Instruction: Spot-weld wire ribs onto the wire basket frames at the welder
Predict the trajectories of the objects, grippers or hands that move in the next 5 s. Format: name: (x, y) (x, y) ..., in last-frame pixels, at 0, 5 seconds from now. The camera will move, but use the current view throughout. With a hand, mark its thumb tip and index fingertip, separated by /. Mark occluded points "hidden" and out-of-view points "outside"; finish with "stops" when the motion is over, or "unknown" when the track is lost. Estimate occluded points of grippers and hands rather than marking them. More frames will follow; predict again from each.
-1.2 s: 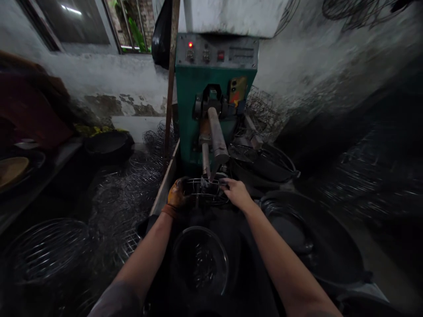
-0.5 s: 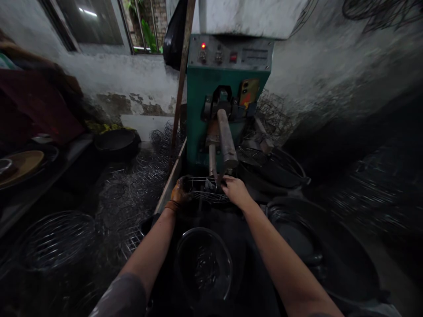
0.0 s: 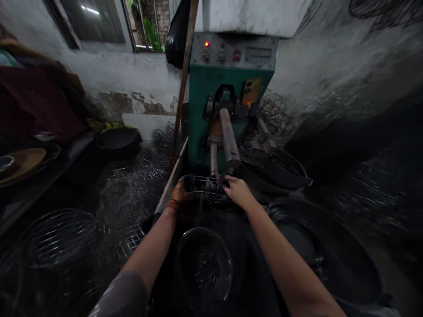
round wire basket frame: (206, 189) (222, 190)
left hand: (194, 189)/(191, 177) (210, 193)/(207, 180)
right hand: (222, 184)/(218, 180) (239, 189)/(234, 185)

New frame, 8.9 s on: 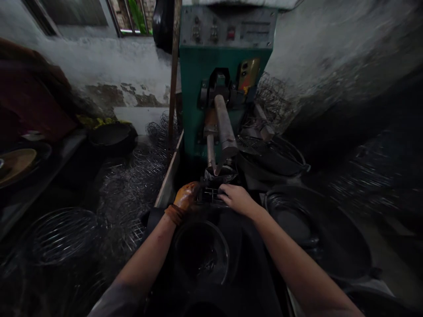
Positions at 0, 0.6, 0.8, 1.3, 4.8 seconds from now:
round wire basket frame: (211, 194) (215, 186) (216, 185) (216, 183) (212, 193)
left hand: (207, 200)/(209, 185) (205, 189)/(207, 173) (205, 189)/(207, 172) (208, 185)/(208, 168) (205, 197)/(206, 194)
right hand: (220, 195)/(218, 194) (221, 182)/(219, 183) (222, 181)/(220, 182) (223, 178)/(220, 178) (220, 191)/(219, 194)

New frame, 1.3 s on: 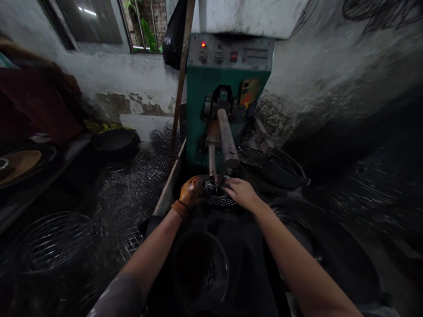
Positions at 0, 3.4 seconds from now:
round wire basket frame: (216, 193) (212, 203)
left hand: (208, 195)/(209, 178) (205, 207)/(206, 204)
right hand: (223, 188)/(221, 188) (220, 201)/(220, 204)

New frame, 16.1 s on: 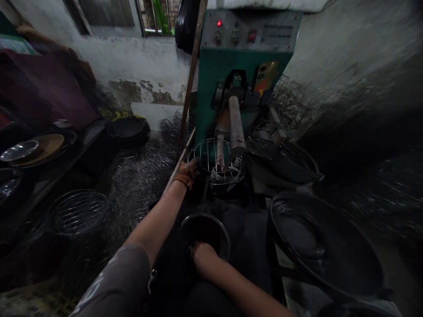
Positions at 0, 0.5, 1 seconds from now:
right hand: (195, 268)/(188, 260) (196, 267)/(188, 260) (219, 198)/(222, 201)

